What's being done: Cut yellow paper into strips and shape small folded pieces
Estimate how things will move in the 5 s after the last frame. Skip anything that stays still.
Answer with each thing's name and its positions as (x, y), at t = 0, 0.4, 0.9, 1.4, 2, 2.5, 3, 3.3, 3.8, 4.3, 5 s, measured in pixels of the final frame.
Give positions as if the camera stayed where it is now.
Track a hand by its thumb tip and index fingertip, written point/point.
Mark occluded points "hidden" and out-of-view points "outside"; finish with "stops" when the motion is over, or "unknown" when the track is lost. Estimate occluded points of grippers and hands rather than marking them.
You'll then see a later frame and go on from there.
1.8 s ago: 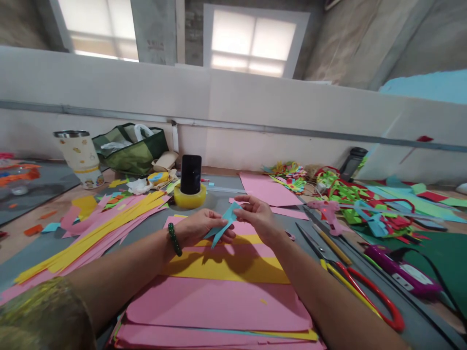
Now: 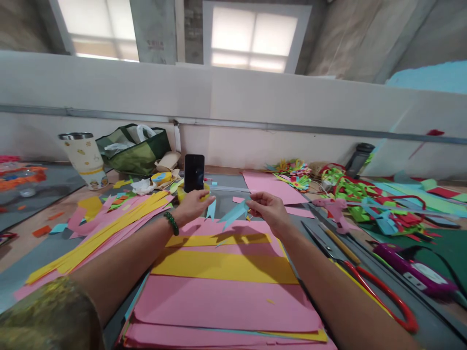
notched light blue paper piece: (235, 214) (219, 194) (228, 248) (228, 261) stops
small yellow paper piece: hidden (260, 212) (257, 211) (245, 204) (235, 213) (234, 215) (226, 226) (228, 226) (228, 230) stops
right hand: (245, 201)/(250, 200) (259, 192)/(258, 195) (264, 213)/(268, 213) (251, 206)/(250, 211) (240, 217)/(234, 208) (242, 210)/(239, 208) (235, 220)/(233, 216) (239, 214)/(233, 212) (234, 215)/(236, 217) stops

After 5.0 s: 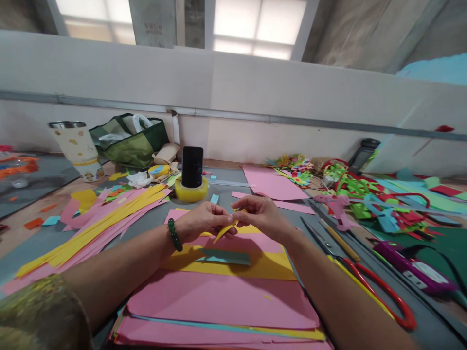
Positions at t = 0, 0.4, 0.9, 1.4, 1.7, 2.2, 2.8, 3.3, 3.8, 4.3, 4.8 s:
small yellow paper piece: (226, 228) (228, 230) (229, 230) (227, 229) (230, 222) (229, 225) (231, 220) (235, 215) (230, 202) (227, 199) (228, 199)
left hand: (240, 220)/(234, 227) (239, 223)/(236, 229) (239, 225)/(235, 233) (239, 222)/(234, 230) (238, 219)/(231, 227) (237, 221)/(230, 228) (236, 203)/(239, 224) (238, 218)/(233, 225) (230, 194)/(223, 200) (236, 201)/(231, 210) (236, 201)/(232, 207)
right hand: (232, 215)/(233, 210) (234, 215)/(235, 208) (234, 215)/(235, 209) (234, 216)/(235, 210) (241, 208)/(242, 204) (238, 209)/(240, 205) (242, 210)/(244, 212) (240, 211)/(245, 217) (238, 209)/(245, 216) (232, 209)/(238, 218) (235, 214)/(239, 220)

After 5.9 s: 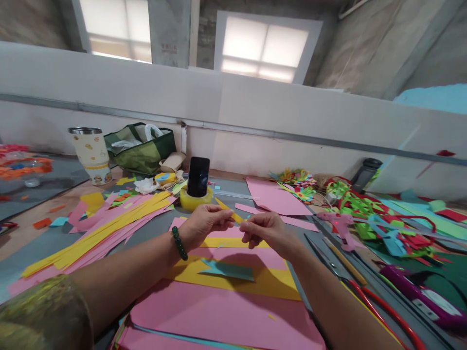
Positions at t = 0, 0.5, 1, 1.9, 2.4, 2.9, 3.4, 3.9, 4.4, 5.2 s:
notched light blue paper piece: (228, 269) (228, 269) (228, 269) (228, 269) (228, 269) (238, 273) (226, 239) (226, 245) stops
small yellow paper piece: (231, 212) (233, 220) (233, 212) (235, 224) (237, 226) (248, 230) (234, 236) (239, 231) (239, 227) (237, 233)
left hand: (237, 212)/(231, 219) (242, 227)/(233, 230) (239, 215)/(241, 211) (240, 220)/(232, 231) (241, 221)/(236, 218) (232, 276)/(225, 270) (245, 234)/(246, 236) (244, 238)/(245, 233) (242, 236)/(242, 240) (235, 217)/(245, 239)
right hand: (240, 224)/(242, 236) (241, 235)/(238, 236) (244, 218)/(244, 220) (241, 231)/(240, 224) (242, 225)/(241, 220) (259, 234)/(255, 224) (241, 232)/(241, 223) (243, 223)/(244, 211) (244, 222)/(244, 212) (245, 221)/(248, 215)

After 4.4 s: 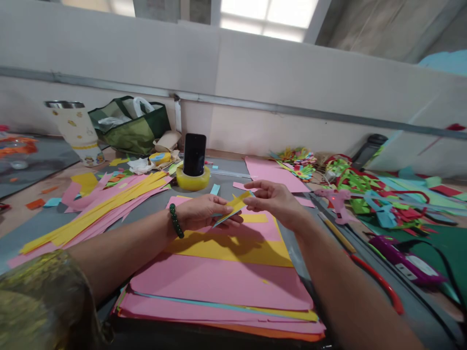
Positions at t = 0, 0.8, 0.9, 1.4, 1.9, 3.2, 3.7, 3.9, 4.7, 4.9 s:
notched light blue paper piece: (224, 218) (225, 218) (223, 219) (223, 212) (221, 237) stops
small yellow paper piece: (237, 203) (235, 209) (235, 209) (244, 201) (235, 188) (223, 187) (228, 190) (228, 188) (233, 192) (235, 192)
left hand: (240, 211)/(240, 215) (233, 193)/(243, 214) (232, 190)/(243, 215) (238, 206)/(236, 221) (240, 193)/(241, 187) (238, 189)/(232, 198) (237, 187)/(229, 196) (235, 187)/(231, 194) (241, 200)/(234, 204) (241, 199)/(233, 202)
right hand: (243, 197)/(243, 189) (243, 196)/(246, 191) (243, 197)/(246, 192) (251, 188)/(253, 193) (242, 190)/(244, 193) (235, 195)/(236, 204) (233, 203)/(239, 215) (234, 201)/(238, 212) stops

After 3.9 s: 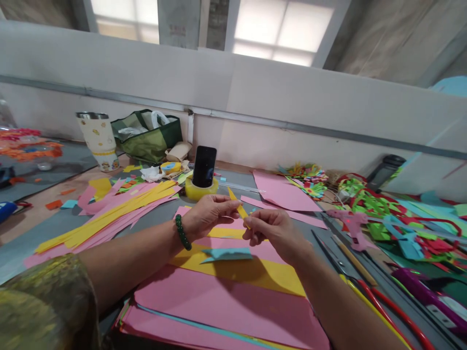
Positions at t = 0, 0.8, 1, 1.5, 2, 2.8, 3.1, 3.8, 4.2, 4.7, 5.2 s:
small yellow paper piece: (237, 204) (242, 208) (244, 209) (245, 209) (244, 209) (243, 209) (242, 208) (248, 207) (246, 209) stops
left hand: (245, 203)/(239, 210) (251, 217)/(242, 221) (250, 216)/(241, 218) (251, 216)/(248, 221) (252, 212)/(248, 222) (249, 210)/(246, 216) (248, 208)/(247, 213) (250, 214)/(254, 210) (251, 220)/(250, 220) (248, 211)/(246, 214) (248, 212)/(243, 211)
right hand: (243, 218)/(246, 229) (247, 220)/(244, 225) (244, 218)/(247, 226) (243, 214)/(249, 223) (242, 215)/(248, 222) (244, 217)/(250, 210) (244, 217)/(248, 209) (252, 216)/(249, 204) stops

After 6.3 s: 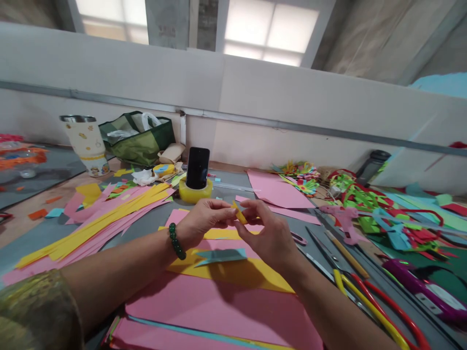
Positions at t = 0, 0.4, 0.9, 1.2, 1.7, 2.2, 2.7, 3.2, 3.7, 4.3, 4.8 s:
small yellow paper piece: (239, 214) (242, 215) (243, 229) (243, 230) (239, 214) stops
left hand: (242, 211)/(240, 216) (244, 214)/(243, 219) (250, 227)/(247, 236) (245, 230)/(244, 238) (246, 219)/(240, 224) (242, 208)/(242, 217) (243, 207)/(241, 220) (243, 211)/(240, 220) (243, 203)/(241, 220) (247, 219)/(242, 225) (247, 219)/(243, 225)
right hand: (237, 221)/(240, 207) (243, 220)/(240, 219) (237, 215)/(244, 225) (238, 217)/(241, 228) (238, 222)/(243, 214) (240, 224)/(242, 209) (243, 225)/(242, 208) (241, 229)/(241, 211) (240, 232)/(239, 213) (238, 229)/(240, 211) (238, 229)/(240, 213)

